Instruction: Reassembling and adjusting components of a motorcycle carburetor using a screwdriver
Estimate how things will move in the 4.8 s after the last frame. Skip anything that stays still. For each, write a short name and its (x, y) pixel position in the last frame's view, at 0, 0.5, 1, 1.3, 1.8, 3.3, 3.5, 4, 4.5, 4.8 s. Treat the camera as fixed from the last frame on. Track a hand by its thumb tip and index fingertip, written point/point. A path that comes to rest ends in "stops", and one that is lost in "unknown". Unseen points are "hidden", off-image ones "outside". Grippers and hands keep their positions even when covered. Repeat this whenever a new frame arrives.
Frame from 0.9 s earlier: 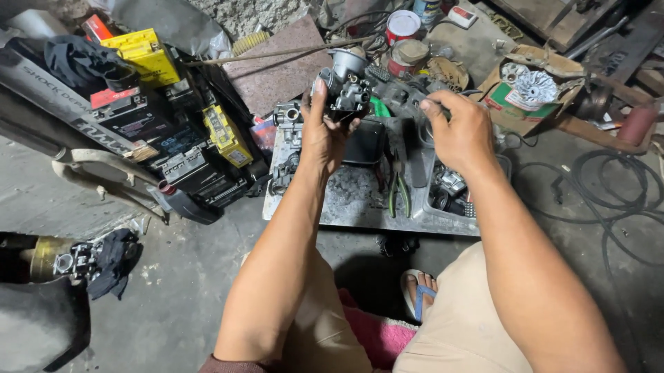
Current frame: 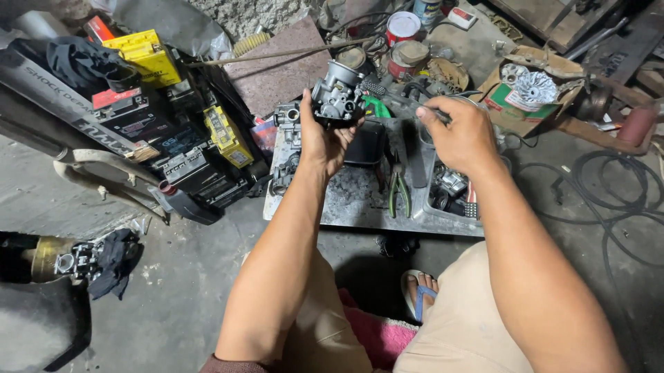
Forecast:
wire brush with dark handle: (407, 104) (405, 104) (398, 106) (398, 112) (391, 117) (386, 123) (414, 91) (385, 109) stops
left hand: (304, 90)/(346, 101) (302, 90)/(345, 102) (301, 88)/(346, 100) (301, 87)/(338, 98) (299, 92)/(337, 97) (301, 88)/(333, 95) (303, 90)/(338, 99) (312, 93)/(342, 99) (312, 93)/(341, 98) (318, 92)/(347, 99)
right hand: (423, 112)/(425, 111) (418, 110)/(419, 111) (414, 113)/(416, 118) (410, 116)/(418, 119) (406, 124)/(410, 128) (407, 144)/(406, 141) (427, 107)/(424, 114) (399, 114)/(401, 130) stops

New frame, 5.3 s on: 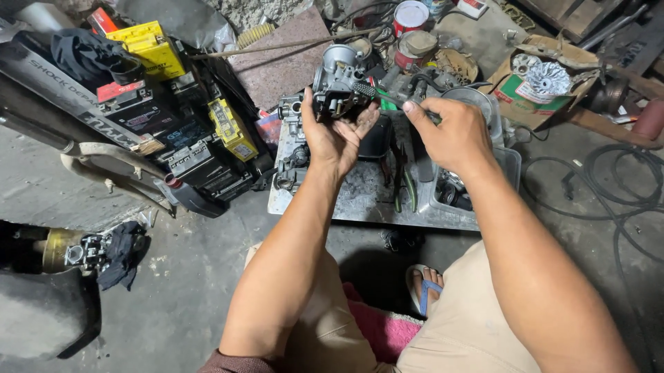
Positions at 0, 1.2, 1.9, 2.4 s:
wire brush with dark handle: (398, 103) (407, 99) (401, 107) (410, 92)

